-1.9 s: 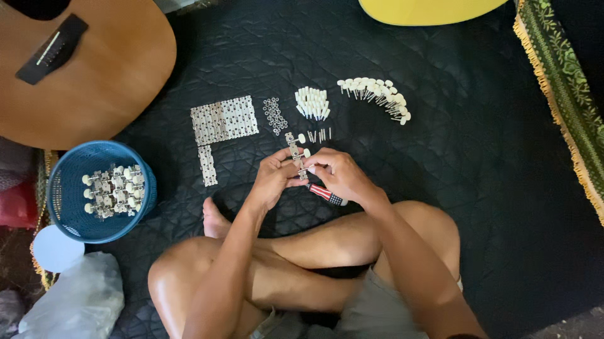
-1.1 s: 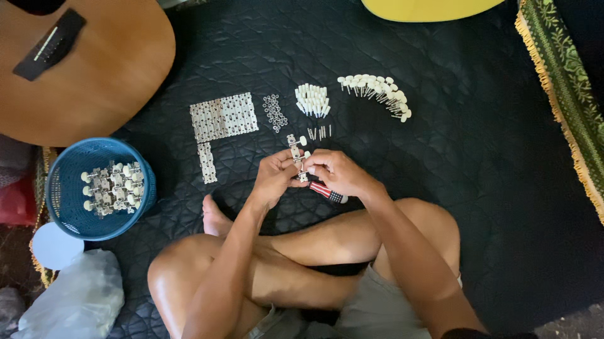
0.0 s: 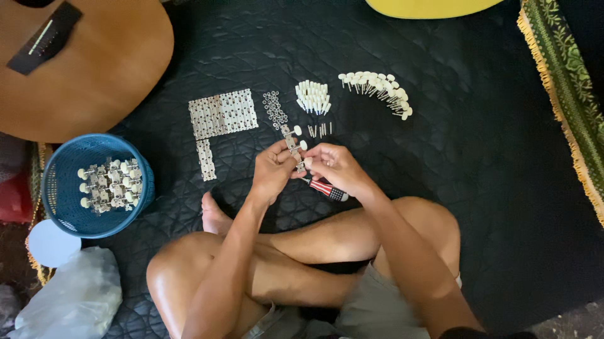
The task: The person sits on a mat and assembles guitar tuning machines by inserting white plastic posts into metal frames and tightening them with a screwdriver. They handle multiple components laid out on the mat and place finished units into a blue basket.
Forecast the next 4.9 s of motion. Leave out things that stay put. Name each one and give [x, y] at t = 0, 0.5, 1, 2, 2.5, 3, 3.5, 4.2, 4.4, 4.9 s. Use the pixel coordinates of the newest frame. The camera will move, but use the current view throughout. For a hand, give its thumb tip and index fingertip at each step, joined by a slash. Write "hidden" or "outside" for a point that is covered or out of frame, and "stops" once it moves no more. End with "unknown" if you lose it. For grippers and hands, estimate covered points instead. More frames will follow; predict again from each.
right hand: [309, 164]/[306, 157] [307, 154]/[310, 166] [314, 154]/[310, 156] [308, 156]/[308, 159] [304, 161]/[301, 163] [305, 160]/[304, 166] [307, 159]/[308, 160] [309, 156]/[315, 172] [309, 154]/[307, 147] [302, 160]/[298, 156]

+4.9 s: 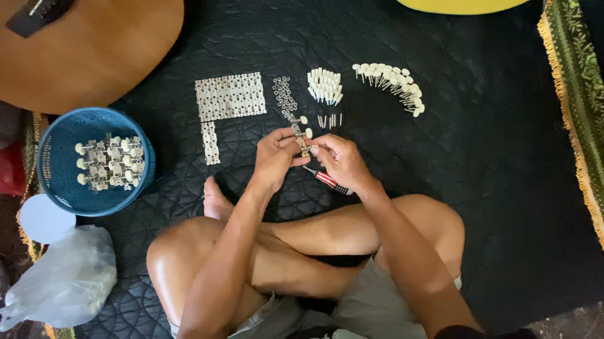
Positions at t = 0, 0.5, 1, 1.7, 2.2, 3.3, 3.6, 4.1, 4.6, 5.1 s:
left hand: [301, 144]/[300, 132] [308, 150]/[312, 136] [300, 146]/[301, 134] [305, 146]/[307, 132] [299, 143]/[299, 129] [298, 146]/[304, 134] [297, 145]/[299, 134] [305, 142]/[306, 127] [308, 138]/[306, 133] [307, 137]/[304, 134]
right hand: [313, 150]/[309, 146] [316, 156]/[325, 166] [310, 154]/[306, 147] [314, 148]/[313, 160] [312, 156]/[308, 143] [306, 158]/[305, 151] [304, 162]/[301, 149] [312, 158]/[310, 145] [307, 157]/[308, 151] [313, 153]/[313, 148]

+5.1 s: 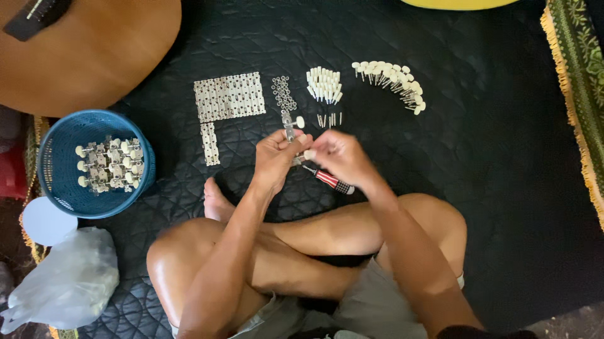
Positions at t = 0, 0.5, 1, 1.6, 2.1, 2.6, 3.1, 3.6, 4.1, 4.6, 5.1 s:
metal tuner plate with white knobs: [291, 137] [290, 128] [293, 129] [294, 129] [296, 131] [297, 131] [297, 131] [290, 128] [303, 131] [316, 169] [313, 159]
tuning key with white knob: [309, 154] [308, 139] [310, 140] [316, 133] [316, 132] [317, 132] [317, 133] [312, 125] [324, 116] [313, 152] [308, 146]
left hand: [306, 138]/[303, 134] [297, 136]/[298, 120] [298, 138]/[298, 121] [304, 137]/[299, 125] [304, 138]/[301, 126] [305, 138]/[302, 126] [305, 139]/[302, 129] [300, 137]/[296, 131] [275, 117]/[268, 122] [324, 172]/[321, 155] [317, 155]/[320, 145]
right hand: [313, 154]/[312, 149] [342, 121]/[341, 107] [344, 127]/[345, 123] [322, 136]/[318, 125] [313, 140]/[312, 135] [312, 140]/[312, 137] [312, 141]/[310, 138] [312, 137]/[303, 137] [333, 124]/[321, 129] [324, 144]/[321, 155] [321, 137]/[316, 146]

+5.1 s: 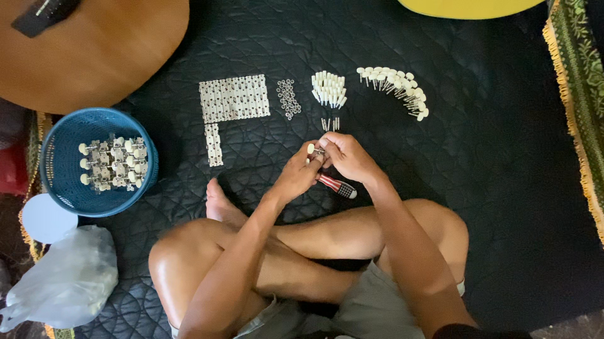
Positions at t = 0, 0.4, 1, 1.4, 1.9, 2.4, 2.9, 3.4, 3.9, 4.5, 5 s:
metal tuner plate with white knobs: [316, 162] [315, 160] [264, 126] [256, 120] [260, 120] [277, 132] [305, 144] [306, 143] [307, 145] [306, 149] [297, 144]
tuning key with white knob: [311, 149] [310, 148] [248, 119] [240, 115] [245, 114] [265, 124] [293, 134] [294, 135] [295, 136] [294, 137] [284, 131]
left hand: [321, 158]/[323, 148] [317, 157]/[322, 149] [262, 127]/[272, 131] [251, 122]/[260, 123] [249, 121]/[256, 115] [275, 131]/[286, 141] [300, 140]/[308, 142] [301, 142]/[306, 139] [302, 144]/[307, 146] [303, 146]/[312, 150] [296, 143]/[303, 142]
right hand: [325, 140]/[320, 148] [323, 140]/[318, 149] [291, 131]/[292, 128] [286, 121]/[289, 124] [280, 128]/[278, 126] [313, 143]/[312, 140] [308, 138]/[307, 135] [306, 139]/[304, 138] [306, 140]/[308, 139] [307, 139]/[308, 137] [331, 194]/[335, 179]

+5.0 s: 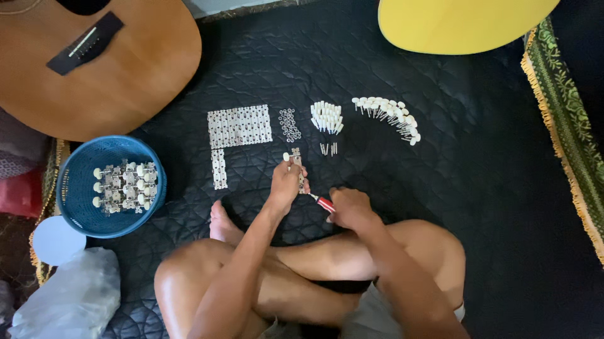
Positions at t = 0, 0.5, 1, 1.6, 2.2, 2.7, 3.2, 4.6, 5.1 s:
American flag screwdriver: [327, 204] [338, 165] [326, 173] [324, 173] [324, 172] [323, 172] [324, 172] [325, 169] [321, 168]
left hand: [297, 168]/[304, 167] [297, 168]/[304, 172] [298, 169]/[306, 173] [299, 170]/[307, 174] [298, 168]/[294, 162] [297, 167]/[292, 157] [297, 168]/[292, 156] [294, 168]/[287, 156] [292, 168]/[285, 158]
right hand: [331, 217]/[335, 202] [341, 176]/[339, 162] [326, 180]/[327, 169] [323, 179]/[326, 171] [324, 178]/[326, 169] [324, 180]/[320, 169] [324, 179]/[328, 166] [330, 171]/[331, 165] [333, 166]/[336, 163]

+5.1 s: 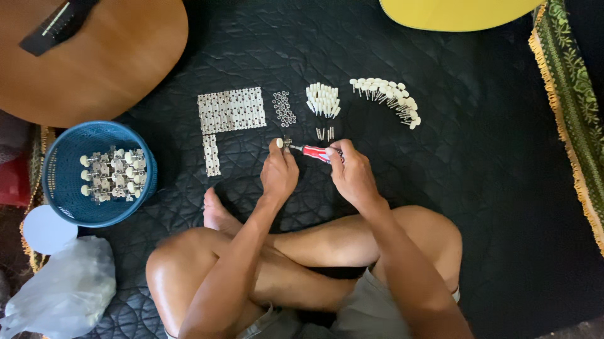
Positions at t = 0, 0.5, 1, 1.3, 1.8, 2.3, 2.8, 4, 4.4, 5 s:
right hand: [329, 150]/[331, 147] [322, 156]/[331, 144] [323, 162]/[330, 143] [318, 161]/[329, 144] [322, 166]/[328, 144] [325, 164]/[328, 145] [323, 165]/[328, 146] [320, 159]/[324, 151] [319, 163]/[324, 151] [319, 164]/[322, 152]

